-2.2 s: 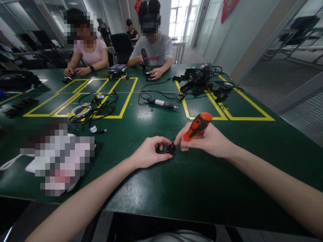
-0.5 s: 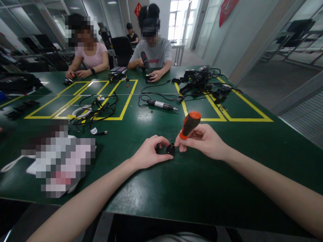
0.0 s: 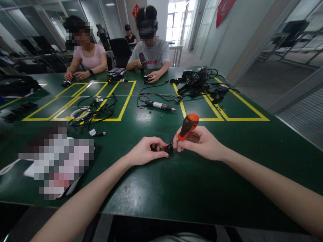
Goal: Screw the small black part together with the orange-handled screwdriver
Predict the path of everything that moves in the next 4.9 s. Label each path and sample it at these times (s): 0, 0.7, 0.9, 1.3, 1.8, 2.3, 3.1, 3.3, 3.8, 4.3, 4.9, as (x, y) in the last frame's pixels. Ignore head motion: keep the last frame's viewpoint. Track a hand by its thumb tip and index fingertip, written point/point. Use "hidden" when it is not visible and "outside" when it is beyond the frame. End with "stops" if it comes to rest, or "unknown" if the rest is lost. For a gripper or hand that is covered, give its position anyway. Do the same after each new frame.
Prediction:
orange and black screwdriver: (185, 130) (189, 130) (189, 129) (185, 133) (189, 128) (193, 134) (193, 132) (192, 133) (192, 132) (193, 132) (199, 138)
right hand: (185, 147)/(187, 143) (186, 149)/(186, 144) (186, 148)/(189, 140) (187, 147)/(185, 138) (185, 141)/(182, 139) (188, 144)/(179, 136) (186, 142)/(182, 140) (189, 144)/(182, 140) (188, 144)/(182, 140) (188, 143)/(183, 140) (187, 145)/(185, 143)

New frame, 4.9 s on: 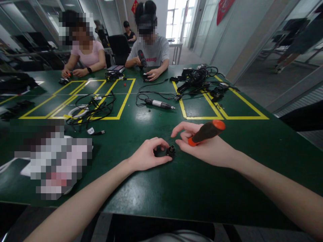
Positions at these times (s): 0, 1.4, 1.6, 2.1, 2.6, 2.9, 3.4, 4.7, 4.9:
orange and black screwdriver: (199, 137) (183, 130) (186, 131) (182, 135) (183, 131) (186, 137) (190, 129) (183, 127) (190, 136)
left hand: (182, 160)/(180, 152) (180, 158)/(181, 149) (181, 159)/(181, 150) (181, 159)/(180, 150) (182, 159)/(180, 149) (181, 159)/(180, 149) (179, 158)/(180, 145) (181, 159)/(180, 150) (181, 159)/(179, 150)
right hand: (187, 144)/(184, 141) (185, 147)/(185, 143) (187, 149)/(186, 142) (187, 150)/(183, 147) (186, 145)/(185, 145) (185, 151)/(186, 147) (185, 145)/(186, 142) (187, 145)/(186, 144) (188, 151)/(187, 144)

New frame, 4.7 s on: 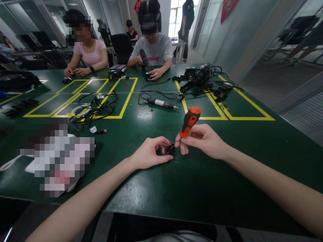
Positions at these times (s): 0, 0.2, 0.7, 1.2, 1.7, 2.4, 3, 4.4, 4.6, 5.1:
orange and black screwdriver: (187, 127) (193, 136) (194, 131) (188, 128) (185, 127) (190, 127) (191, 130) (191, 126) (188, 127) (187, 125)
left hand: (183, 159)/(182, 150) (184, 159)/(182, 150) (183, 158)/(182, 150) (183, 158)/(185, 141) (182, 157)/(181, 149) stops
right hand: (190, 145)/(189, 144) (191, 151)/(190, 144) (192, 147)/(189, 141) (191, 146)/(188, 141) (190, 143)/(187, 142) (190, 145)/(189, 139) (190, 146)/(189, 139) (187, 142)/(185, 136) (186, 143)/(188, 131) (188, 138)/(192, 131)

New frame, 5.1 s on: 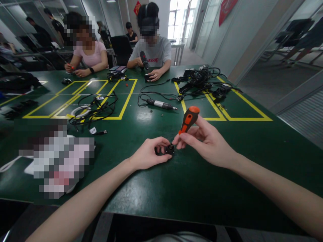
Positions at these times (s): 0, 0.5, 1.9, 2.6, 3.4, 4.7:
orange and black screwdriver: (186, 126) (191, 129) (190, 131) (195, 133) (199, 130) (196, 129)
right hand: (187, 138)/(191, 132) (193, 138)/(190, 139) (211, 126)/(197, 113) (222, 127)/(209, 127) (226, 119)/(212, 124) (215, 114)/(212, 125)

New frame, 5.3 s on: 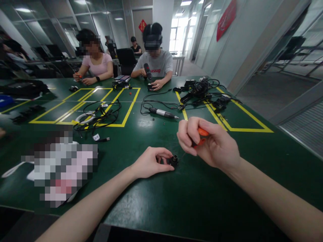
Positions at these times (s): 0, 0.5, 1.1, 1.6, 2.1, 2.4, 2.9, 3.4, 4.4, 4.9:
orange and black screwdriver: (197, 138) (198, 141) (197, 138) (202, 144) (201, 144) (202, 144) (196, 141) (196, 136) (201, 139) (202, 140)
right hand: (207, 122)/(209, 143) (205, 124)/(213, 150) (206, 120)/(207, 145) (212, 127)/(213, 149) (214, 129)/(212, 153) (208, 130)/(212, 156) (205, 124)/(205, 149) (204, 121)/(205, 143) (209, 121)/(210, 144) (211, 120)/(210, 147)

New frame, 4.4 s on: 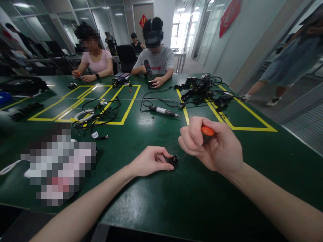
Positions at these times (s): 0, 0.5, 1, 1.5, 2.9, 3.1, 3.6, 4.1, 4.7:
left hand: (185, 171)/(182, 163) (183, 168)/(185, 156) stops
right hand: (211, 118)/(212, 143) (214, 117)/(212, 146) (214, 117)/(214, 144) (213, 117)/(217, 148) (215, 124)/(212, 139) (214, 122)/(216, 147) (214, 119)/(219, 145) (212, 122)/(212, 142) (212, 122)/(215, 147)

